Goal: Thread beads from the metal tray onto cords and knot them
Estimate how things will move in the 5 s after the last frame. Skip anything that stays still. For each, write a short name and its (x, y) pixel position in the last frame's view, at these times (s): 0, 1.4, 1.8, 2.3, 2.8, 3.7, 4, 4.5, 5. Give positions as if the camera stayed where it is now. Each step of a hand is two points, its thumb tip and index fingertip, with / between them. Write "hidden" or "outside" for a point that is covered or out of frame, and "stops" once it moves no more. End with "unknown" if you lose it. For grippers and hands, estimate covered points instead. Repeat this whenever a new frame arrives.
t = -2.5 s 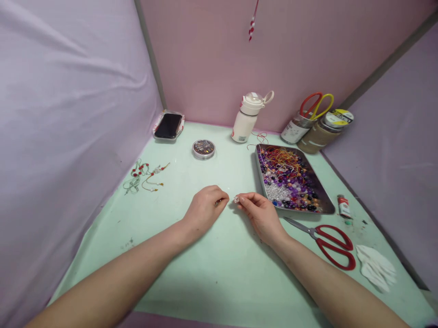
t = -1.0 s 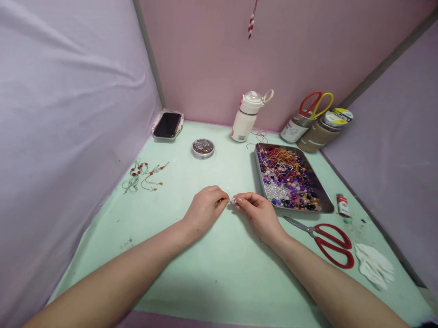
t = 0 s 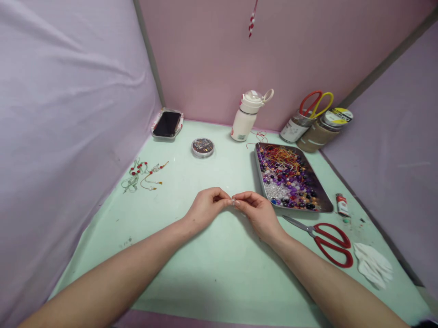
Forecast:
right hand: (235, 201)/(236, 199) (254, 192)/(255, 181) (240, 200)/(241, 201) (239, 201)/(238, 204) (240, 200)/(239, 204) (244, 198)/(246, 194) (245, 199)/(242, 203) (244, 203)/(238, 206) (242, 203)/(238, 207)

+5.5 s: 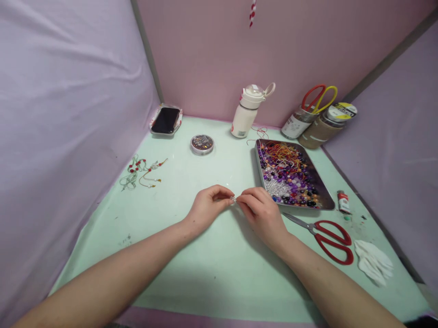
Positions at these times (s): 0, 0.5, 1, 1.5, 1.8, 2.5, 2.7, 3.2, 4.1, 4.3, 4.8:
left hand: (234, 201)/(234, 197) (234, 204)/(233, 198) (235, 205)/(232, 201) (229, 198)/(231, 200) (226, 196)/(227, 198) (228, 193)/(229, 197) (228, 198)/(230, 201) (231, 197)/(233, 196) (235, 195)/(235, 196) (235, 197)/(234, 196) (238, 206)/(238, 205)
right hand: (241, 200)/(237, 204) (242, 203)/(239, 200) (241, 203)/(240, 198) (233, 207)/(236, 200) (236, 205)/(236, 206) (234, 206)/(232, 204) (233, 205)/(232, 205) (235, 203)/(236, 207) (239, 195)/(241, 200) (240, 194)/(242, 199) (240, 202)/(236, 203)

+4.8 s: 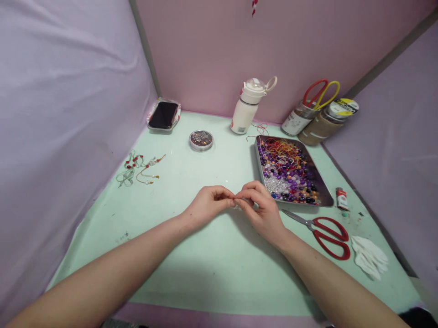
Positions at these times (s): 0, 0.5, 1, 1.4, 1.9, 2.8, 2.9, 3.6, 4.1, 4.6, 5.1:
clear bead cluster on transparent cord: (235, 204) (235, 200) (232, 200) (233, 197) (230, 202) (233, 207) (233, 206) (227, 193) (237, 195) (237, 202) (238, 197)
left hand: (238, 203)/(237, 202) (233, 197)/(235, 199) (234, 196)/(230, 195) (231, 195)/(230, 196) (229, 194)/(230, 194) (230, 199)/(232, 201) (231, 198)/(232, 201) (218, 186)/(220, 180) (226, 190)/(227, 195) (237, 201)/(234, 209) (225, 183)/(226, 182)
right hand: (239, 199)/(235, 200) (240, 196)/(239, 197) (237, 201)/(236, 205) (239, 200)/(237, 196) (236, 197)/(236, 194) (232, 200)/(234, 201) (235, 199)/(236, 201) (241, 201)/(241, 206) (248, 189)/(251, 191) (240, 195)/(243, 200) (245, 187)/(249, 190)

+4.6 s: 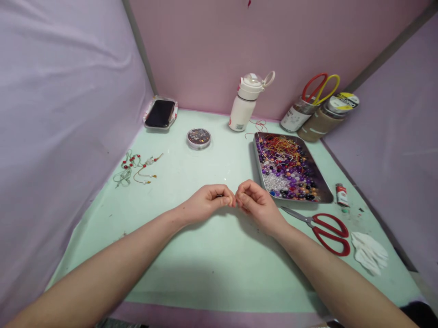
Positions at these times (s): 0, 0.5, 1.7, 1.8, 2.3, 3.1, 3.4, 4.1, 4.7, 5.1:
left hand: (234, 200)/(231, 207) (222, 182)/(224, 181) (230, 196)/(229, 198) (229, 197)/(227, 195) (232, 201)/(230, 199) (233, 196)/(232, 199) (232, 197)/(231, 197) (227, 196)/(228, 199) (231, 197)/(225, 196) (232, 197)/(224, 195)
right hand: (237, 194)/(241, 198) (243, 185)/(247, 188) (239, 190)/(242, 193) (240, 191)/(240, 197) (238, 196)/(236, 199) (237, 195)/(234, 200) (239, 194)/(238, 199) (238, 196)/(236, 200) (236, 201)/(234, 205) (235, 201)/(233, 205)

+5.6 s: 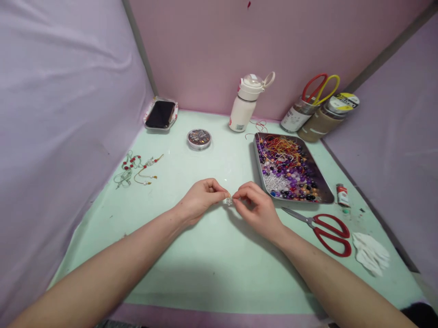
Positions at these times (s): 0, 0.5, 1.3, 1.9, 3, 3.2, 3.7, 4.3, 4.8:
clear bead cluster on transparent cord: (228, 200) (231, 202) (231, 198) (227, 187) (231, 204) (231, 201) (229, 201) (233, 204) (236, 205)
left hand: (232, 195)/(223, 194) (233, 194)/(225, 195) (232, 195)/(228, 195) (223, 184)/(220, 186) (228, 203)/(229, 205) (229, 198)/(228, 199) (232, 197)/(228, 195) (237, 208)/(238, 206) (239, 207)/(238, 206)
right hand: (237, 199)/(235, 201) (233, 196)/(232, 195) (234, 196)/(237, 201) (239, 196)/(240, 200) (235, 202)/(236, 207) (237, 195)/(237, 199) (240, 195)/(240, 191) (237, 198)/(240, 191) (238, 196)/(243, 188)

